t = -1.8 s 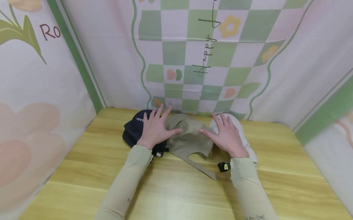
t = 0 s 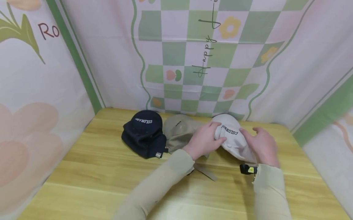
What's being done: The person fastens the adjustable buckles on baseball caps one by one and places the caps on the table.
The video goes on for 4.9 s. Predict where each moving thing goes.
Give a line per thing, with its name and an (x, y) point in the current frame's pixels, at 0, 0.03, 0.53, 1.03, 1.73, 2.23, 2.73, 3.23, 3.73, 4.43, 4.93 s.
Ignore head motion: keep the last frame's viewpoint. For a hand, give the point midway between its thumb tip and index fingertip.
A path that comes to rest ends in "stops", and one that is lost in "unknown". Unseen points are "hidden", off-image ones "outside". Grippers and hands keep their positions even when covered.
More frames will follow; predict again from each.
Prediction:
white baseball cap: (231, 136) (230, 136) (230, 136) (230, 137) (229, 138) (233, 140) (240, 137) (238, 138) (238, 135) (232, 134) (234, 130)
left hand: (230, 130) (230, 130) (237, 133) (224, 134) (223, 139) (226, 137) (230, 130) (230, 123) (226, 118) (225, 118) (228, 139)
right hand: (255, 129) (255, 129) (257, 137) (254, 143) (251, 142) (257, 136) unknown

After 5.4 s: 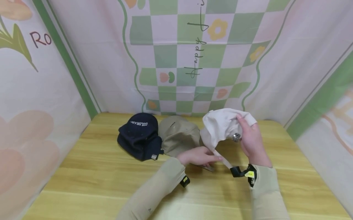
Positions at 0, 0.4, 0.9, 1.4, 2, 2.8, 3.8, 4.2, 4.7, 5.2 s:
white baseball cap: (226, 125) (227, 121) (228, 119) (229, 117) (229, 114) (228, 111) stops
left hand: (226, 161) (225, 149) (224, 137) (221, 130) (216, 123) (211, 118) (214, 120) (215, 122) stops
right hand: (243, 114) (246, 113) (247, 113) (245, 112) (241, 121) (244, 125) (244, 124) (246, 124) (245, 121) (242, 123)

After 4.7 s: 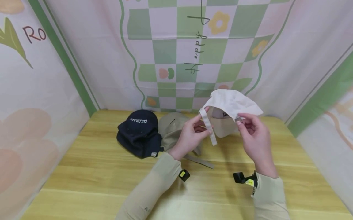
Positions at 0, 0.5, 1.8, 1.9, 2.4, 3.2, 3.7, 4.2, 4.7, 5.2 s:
white baseball cap: (231, 108) (230, 108) (229, 110) (229, 110) (227, 110) (226, 110) (225, 110) stops
left hand: (217, 119) (217, 120) (219, 125) (219, 126) (218, 126) (218, 127) stops
right hand: (246, 118) (243, 121) (237, 125) (236, 125) (233, 125) (230, 127) stops

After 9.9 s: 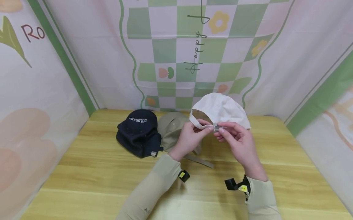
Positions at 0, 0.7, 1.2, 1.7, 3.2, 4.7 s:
left hand: (220, 127) (220, 127) (218, 124) (214, 123) (215, 124) (213, 120)
right hand: (227, 127) (228, 128) (232, 128) (234, 130) (235, 130) (230, 131)

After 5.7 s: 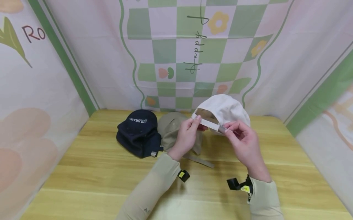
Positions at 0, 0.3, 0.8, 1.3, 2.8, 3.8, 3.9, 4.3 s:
right hand: (234, 131) (234, 131) (234, 131) (234, 131) (231, 127) (233, 124) stops

